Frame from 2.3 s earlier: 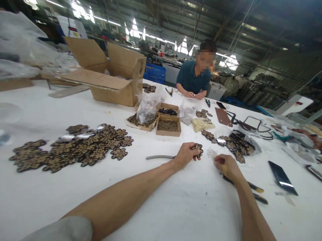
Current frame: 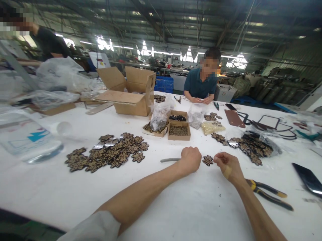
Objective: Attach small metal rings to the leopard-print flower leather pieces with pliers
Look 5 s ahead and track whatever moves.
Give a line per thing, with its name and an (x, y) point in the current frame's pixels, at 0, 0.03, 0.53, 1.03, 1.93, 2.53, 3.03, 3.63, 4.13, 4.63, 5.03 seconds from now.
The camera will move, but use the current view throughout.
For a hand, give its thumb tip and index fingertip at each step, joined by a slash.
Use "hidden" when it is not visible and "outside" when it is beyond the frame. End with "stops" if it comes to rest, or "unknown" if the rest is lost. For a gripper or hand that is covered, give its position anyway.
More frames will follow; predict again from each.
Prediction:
grey-handled pliers: (179, 159) (179, 159) (184, 163) (183, 161) (202, 170) stops
small metal ring: (214, 159) (214, 158) hidden hidden hidden (200, 143) (201, 142) stops
left hand: (199, 161)/(200, 158) (198, 161)/(200, 158) (196, 156)/(197, 153) (195, 156)/(194, 145) (197, 135)/(196, 135) (202, 137)/(200, 136) (203, 137)/(200, 137) (201, 139)/(200, 139) (202, 139)/(201, 139) stops
right hand: (214, 157)/(215, 158) (213, 157)/(214, 159) (209, 162)/(209, 163) (204, 164)/(204, 166) (202, 170)/(195, 158) (202, 176)/(194, 162) (205, 180)/(196, 160) (205, 181)/(196, 155) stops

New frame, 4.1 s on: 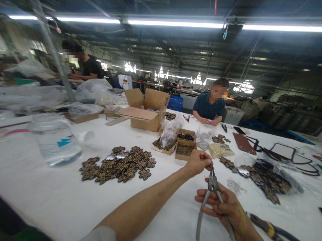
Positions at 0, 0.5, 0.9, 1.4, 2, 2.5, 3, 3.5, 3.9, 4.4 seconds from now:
grey-handled pliers: (213, 193) (214, 193) (215, 193) (216, 192) (226, 189) (228, 190) (229, 189) (228, 190) (228, 189) (240, 187)
left hand: (214, 162)/(212, 161) (213, 163)/(214, 162) (216, 163)/(214, 161) (216, 160)/(216, 163) (225, 170)/(227, 166) (227, 175)/(229, 170) (228, 171)/(230, 169) (229, 175)/(229, 169) (230, 172)/(229, 168) (234, 218)/(226, 185)
right hand: (218, 210)/(207, 180) (219, 211)/(208, 182) (217, 210)/(207, 180) (216, 207)/(210, 179) (221, 189)/(220, 175) (225, 194)/(226, 175) (223, 194)/(226, 173) (223, 195)/(225, 175) (223, 195)/(223, 176) (233, 184)/(237, 175)

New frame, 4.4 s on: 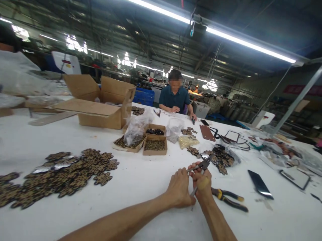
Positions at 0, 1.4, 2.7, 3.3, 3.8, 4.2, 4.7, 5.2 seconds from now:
grey-handled pliers: (199, 174) (193, 178) (194, 175) (182, 158) (179, 159) (181, 161) stops
left hand: (194, 202)/(189, 175) (186, 199)/(186, 175) (185, 199)/(186, 174) (177, 177)/(175, 160) stops
right hand: (194, 173)/(198, 164) (186, 173)/(191, 171) (195, 164)/(190, 170) (194, 176)/(196, 176) (182, 177)/(189, 175) (183, 178)/(188, 176) (204, 177)/(205, 178) (190, 176)/(195, 178)

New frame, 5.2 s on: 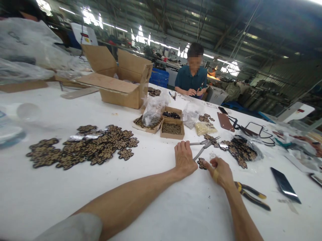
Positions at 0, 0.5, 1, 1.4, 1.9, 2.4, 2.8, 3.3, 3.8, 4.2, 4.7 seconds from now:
leopard-print flower leather piece: (202, 163) (203, 163) (204, 163) (206, 167) (208, 170) (217, 161) (235, 155) (238, 156) stops
grey-handled pliers: (201, 147) (199, 147) (202, 147) (202, 148) (202, 148) (200, 147) (205, 149) (208, 150) (208, 151) stops
left hand: (192, 161)/(191, 143) (192, 160)/(189, 143) (190, 161)/(193, 142) (192, 161)/(192, 144) (192, 162)/(193, 144) (189, 161)/(191, 142) (190, 160)/(195, 142) (191, 160)/(197, 143) stops
right hand: (206, 162)/(211, 164) (200, 163)/(205, 162) (200, 163)/(205, 160) (204, 166)/(209, 162) (208, 173)/(209, 163) (213, 160)/(213, 160) (233, 153)/(234, 149) (236, 154)/(236, 149) stops

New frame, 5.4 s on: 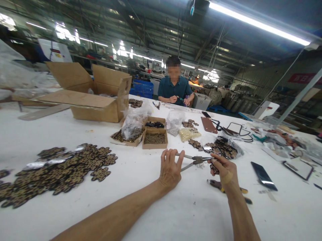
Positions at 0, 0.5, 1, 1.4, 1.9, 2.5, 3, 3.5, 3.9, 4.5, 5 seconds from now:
leopard-print flower leather piece: (215, 169) (218, 171) (222, 173) (216, 173) (203, 180) (199, 176) (193, 179) (188, 177) (188, 180) (189, 178) (189, 177)
grey-handled pliers: (191, 161) (194, 162) (194, 164) (193, 180) (193, 188) stops
small metal ring: (212, 159) (214, 162) (217, 165) (208, 167) (196, 170) hidden hidden (194, 171) (193, 174) (195, 173) (195, 171)
left hand: (177, 164)/(185, 152) (179, 167)/(195, 159) (178, 171)/(184, 172) (179, 183)/(185, 181) (196, 172)/(196, 168) (200, 177)/(194, 177) (195, 173)/(193, 172) (193, 170)/(192, 171) (194, 174)/(192, 172) (194, 172)/(197, 172) (194, 170)/(195, 172)
right hand: (213, 159)/(212, 154) (216, 161)/(214, 160) (219, 165)/(218, 165) (213, 164)/(210, 163) (200, 171)/(197, 170) (198, 168)/(196, 166) (196, 169)/(195, 167) (197, 170)/(195, 170) (195, 173)/(196, 172) (197, 169)/(199, 166) (197, 171)/(200, 167)

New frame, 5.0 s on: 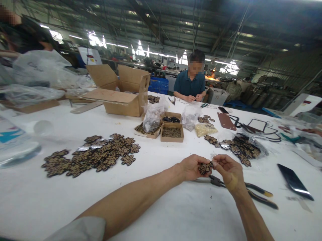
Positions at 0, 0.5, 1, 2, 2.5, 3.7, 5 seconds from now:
leopard-print flower leather piece: (205, 168) (200, 159) (192, 155) (190, 155) (194, 160) (198, 166) (197, 166)
small metal ring: (211, 163) (207, 156) hidden hidden hidden hidden hidden
small metal ring: hidden hidden hidden (213, 160) (210, 156) (205, 163) (204, 166)
left hand: (210, 162)/(212, 164) (206, 155)/(205, 156) (196, 150)/(195, 151) (194, 151)/(194, 152) (199, 156)/(198, 157) (204, 164)/(205, 163) (203, 164)/(203, 166)
right hand: (214, 163)/(216, 159) (219, 159)/(221, 156) (214, 166)/(215, 164) (214, 162)/(215, 163) (212, 157)/(211, 159) (206, 161)/(208, 166) (207, 167)/(208, 171)

